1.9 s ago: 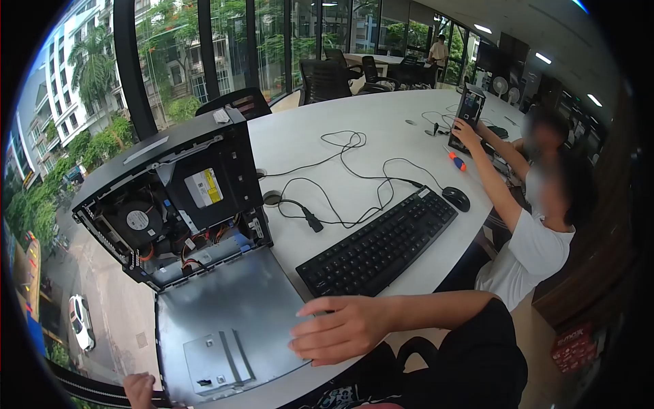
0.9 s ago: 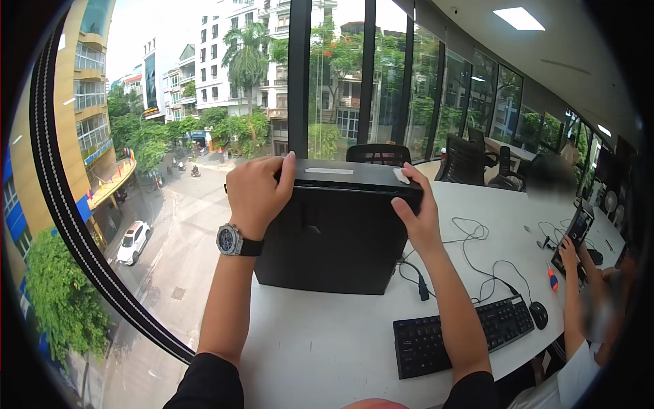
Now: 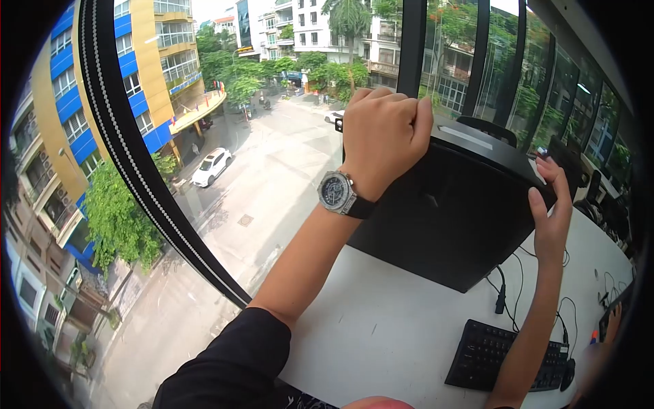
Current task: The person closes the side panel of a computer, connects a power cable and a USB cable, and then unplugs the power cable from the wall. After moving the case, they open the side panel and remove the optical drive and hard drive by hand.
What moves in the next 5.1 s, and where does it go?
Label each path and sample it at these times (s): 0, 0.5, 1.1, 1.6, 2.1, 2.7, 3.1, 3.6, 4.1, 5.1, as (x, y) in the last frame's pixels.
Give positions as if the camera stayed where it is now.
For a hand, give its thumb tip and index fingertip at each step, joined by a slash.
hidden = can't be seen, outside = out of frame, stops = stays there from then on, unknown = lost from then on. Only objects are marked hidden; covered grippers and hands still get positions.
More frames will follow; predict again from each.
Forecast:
black desktop computer case: (445, 199) (440, 196) (417, 204) (447, 210) (452, 223) (460, 207) (455, 209) (450, 206) (440, 227) (437, 229)
computer side panel: (441, 215) (436, 213) (418, 217) (437, 224) (443, 233) (451, 223) (444, 224) (439, 223) (409, 248) (403, 242)
left hand: (426, 99)/(412, 122) (427, 99)/(411, 122) (427, 94)/(407, 124) (429, 116)/(418, 123) (449, 184)/(422, 122) (434, 169)/(425, 124) (435, 169)/(424, 123) (430, 165)/(419, 119) (398, 173)/(389, 113) (316, 225)/(325, 196)
right hand: (533, 188)/(539, 167) (490, 125)/(508, 163) (486, 117)/(503, 172) (484, 158)/(500, 169) (484, 204)/(512, 162) (523, 209)/(538, 168) (484, 261)/(501, 214) (471, 259)/(484, 223) (418, 333)/(469, 280) (355, 380)/(362, 360)

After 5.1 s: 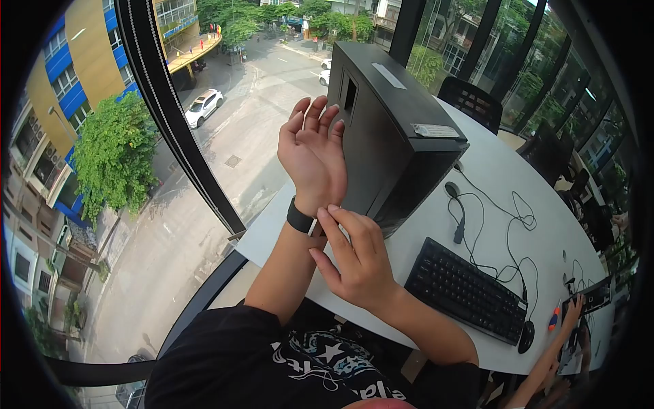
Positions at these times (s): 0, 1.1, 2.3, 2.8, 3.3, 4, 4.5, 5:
black desktop computer case: (393, 138) (393, 138) (393, 138) (393, 138) (393, 138) (393, 138) (386, 124) (393, 133)
computer side panel: (366, 143) (366, 143) (366, 143) (366, 143) (366, 143) (366, 143) (356, 130) (359, 140)
left hand: (300, 114)/(308, 100) (313, 125)/(320, 113) (298, 119)/(302, 110) (303, 117)/(306, 109) (309, 116)/(310, 110) (319, 121)/(325, 112) (431, 207)/(398, 125) (421, 205)/(398, 127)
right hand: (320, 248)/(324, 213) (303, 255)/(334, 230) (314, 249)/(335, 225) (317, 240)/(329, 222) (314, 245)/(319, 224) (325, 250)/(332, 232) (428, 62)/(421, 73) (381, 90)/(377, 96)

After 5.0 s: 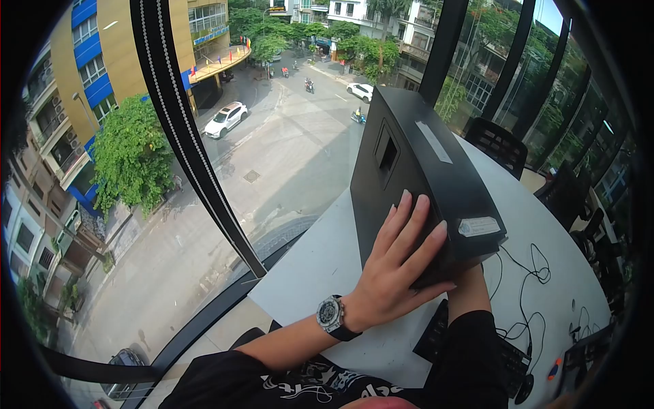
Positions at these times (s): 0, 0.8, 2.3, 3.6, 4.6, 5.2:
black desktop computer case: (424, 189) (409, 199) (423, 200) (436, 203) stops
black power cable: (481, 282) (481, 282) (481, 282) (481, 282) (481, 282) (468, 286)
black keyboard USB cable: hidden hidden (492, 313) (483, 307) (490, 310) (510, 299)
left hand: (448, 286)/(444, 219) (417, 304)/(337, 240) (327, 157)/(339, 147) (300, 154)/(313, 143) unknown
right hand: (414, 138)/(409, 143) (403, 162)/(401, 160) (492, 252)/(480, 251) (483, 290)/(471, 283) (496, 296)/(491, 293) (460, 295)/(470, 291)

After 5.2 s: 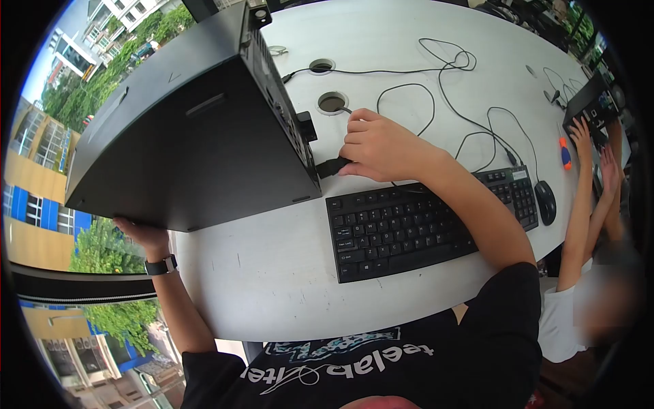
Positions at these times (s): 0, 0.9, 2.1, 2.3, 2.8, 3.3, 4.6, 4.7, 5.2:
black power cable: (342, 162) (327, 160) (355, 154) stops
black keyboard USB cable: (429, 123) (429, 123) (396, 142) (420, 161) (419, 172) (420, 177) (425, 184) (424, 183) (417, 190)
right hand: (343, 177)/(357, 160) (329, 182)/(344, 167) (369, 100)/(363, 87) (349, 126)/(348, 117) (343, 152)/(340, 144) (340, 147)/(336, 140) (345, 148)/(344, 143) (344, 149)/(343, 141) (340, 150)/(341, 147)

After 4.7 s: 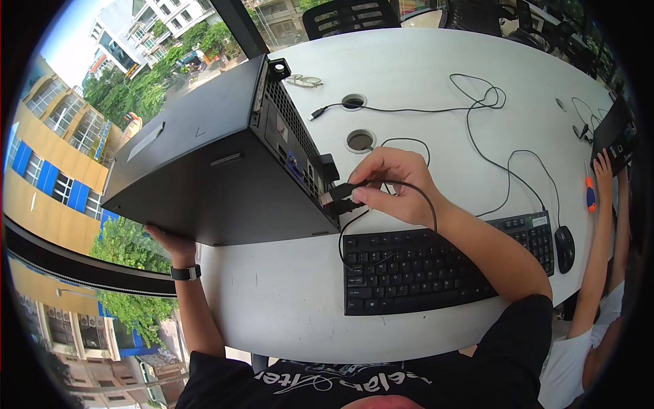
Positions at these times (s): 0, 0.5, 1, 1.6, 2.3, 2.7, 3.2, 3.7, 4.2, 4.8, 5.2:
black keyboard USB cable: (434, 231) (424, 239) (420, 239) (400, 192) stops
black mouse USB cable: (473, 106) (473, 106) (473, 106) (473, 107) (469, 116) (432, 125) (432, 151) (431, 168) (435, 179) stops
right hand: (357, 195)/(357, 186) (355, 195)/(355, 193) (349, 196)/(345, 195) (363, 103)/(356, 97) (340, 113)/(337, 114) (354, 134)/(349, 133) (350, 162)/(347, 152) (356, 181)/(353, 167) (354, 168)/(347, 160) (351, 191)/(351, 170) (344, 189)/(344, 166)

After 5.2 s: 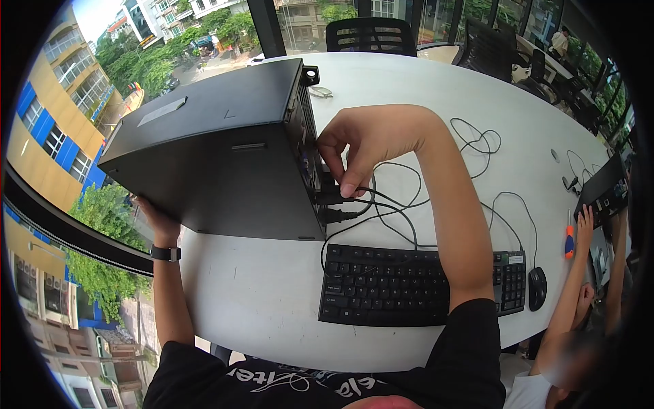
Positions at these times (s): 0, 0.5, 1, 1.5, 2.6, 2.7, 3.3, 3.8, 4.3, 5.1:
black desktop computer case: (220, 157) (220, 157) (220, 157) (212, 165) (244, 153) (240, 152) (209, 220) (210, 228) (218, 224) (200, 260)
black keyboard USB cable: (390, 213) (390, 213) (390, 213) (390, 213) (390, 213) (390, 213) (390, 213) (390, 213) (390, 213) (357, 196)
black mouse USB cable: (424, 202) (424, 204) (422, 202) (409, 200) stops
right hand: (344, 199)/(347, 178) (342, 196)/(355, 194) (333, 196)/(348, 197) (337, 174)/(341, 162) (242, 84)/(249, 74) (241, 85)/(255, 74) (230, 130)/(268, 61) (265, 177)/(241, 81) (286, 173)/(255, 62) (355, 226)/(349, 210)

